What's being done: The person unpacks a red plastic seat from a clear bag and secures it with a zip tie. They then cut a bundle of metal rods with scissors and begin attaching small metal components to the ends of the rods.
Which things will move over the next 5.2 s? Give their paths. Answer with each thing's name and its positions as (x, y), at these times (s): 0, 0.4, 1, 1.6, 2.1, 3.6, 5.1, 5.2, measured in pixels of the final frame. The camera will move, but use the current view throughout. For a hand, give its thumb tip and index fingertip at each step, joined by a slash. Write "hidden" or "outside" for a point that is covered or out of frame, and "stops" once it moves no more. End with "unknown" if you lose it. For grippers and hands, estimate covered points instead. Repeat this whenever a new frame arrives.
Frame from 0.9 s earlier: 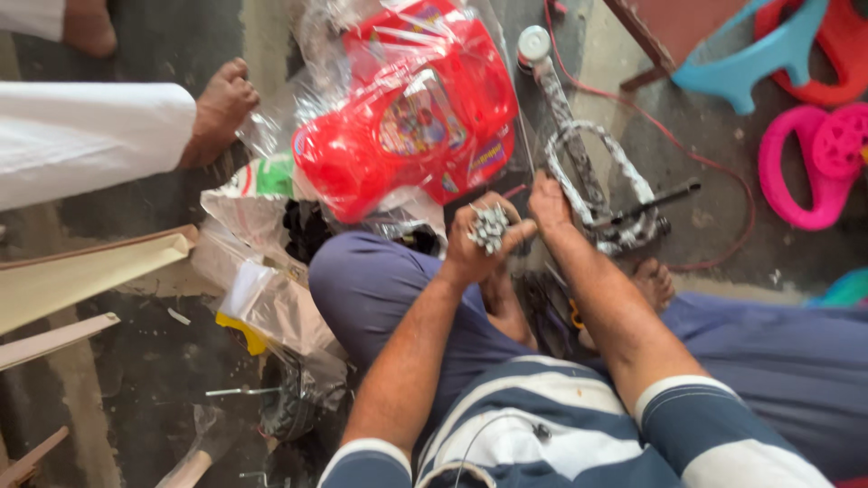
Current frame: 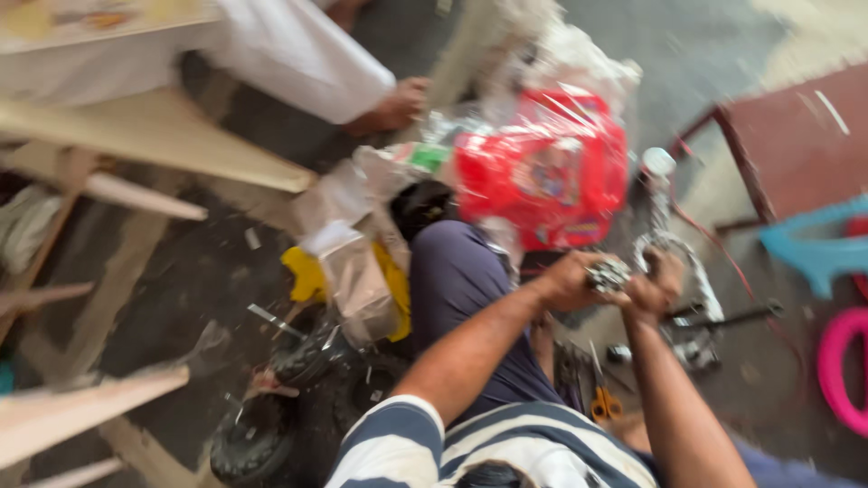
thick bundle of metal rods: (605, 278) (592, 261) (596, 253) (599, 256) (600, 264) (613, 286) (595, 283) (597, 284)
small bunch of thin metal rods: (673, 255) (732, 246) (680, 285) (675, 269) (636, 300) hidden (652, 323) (657, 325)
left hand: (624, 304)/(622, 278) (615, 290)/(607, 271) (616, 277)/(612, 256) (613, 274)/(614, 259) (615, 283)/(618, 270) (629, 306)/(627, 279) (620, 303)/(615, 281) (621, 304)/(616, 281)
right hand: (635, 271)/(645, 252) (652, 264)/(651, 258) (624, 290)/(624, 280) (611, 298)/(608, 298) (618, 279)/(618, 282) (585, 311)/(604, 303) (633, 305)/(658, 295) (648, 307)/(669, 304)

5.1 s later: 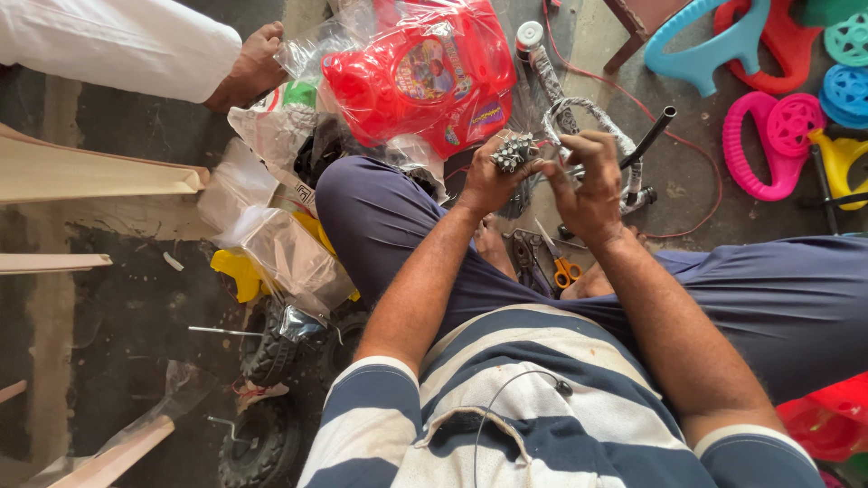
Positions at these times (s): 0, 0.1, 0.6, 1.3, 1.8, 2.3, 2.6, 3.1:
right hand: (546, 160)/(564, 137) (561, 155)/(578, 142) (549, 158)/(550, 137) (553, 154)/(564, 136) (542, 161)/(543, 139) (571, 153)/(567, 137) (541, 165)/(536, 141) (550, 157)/(551, 135)

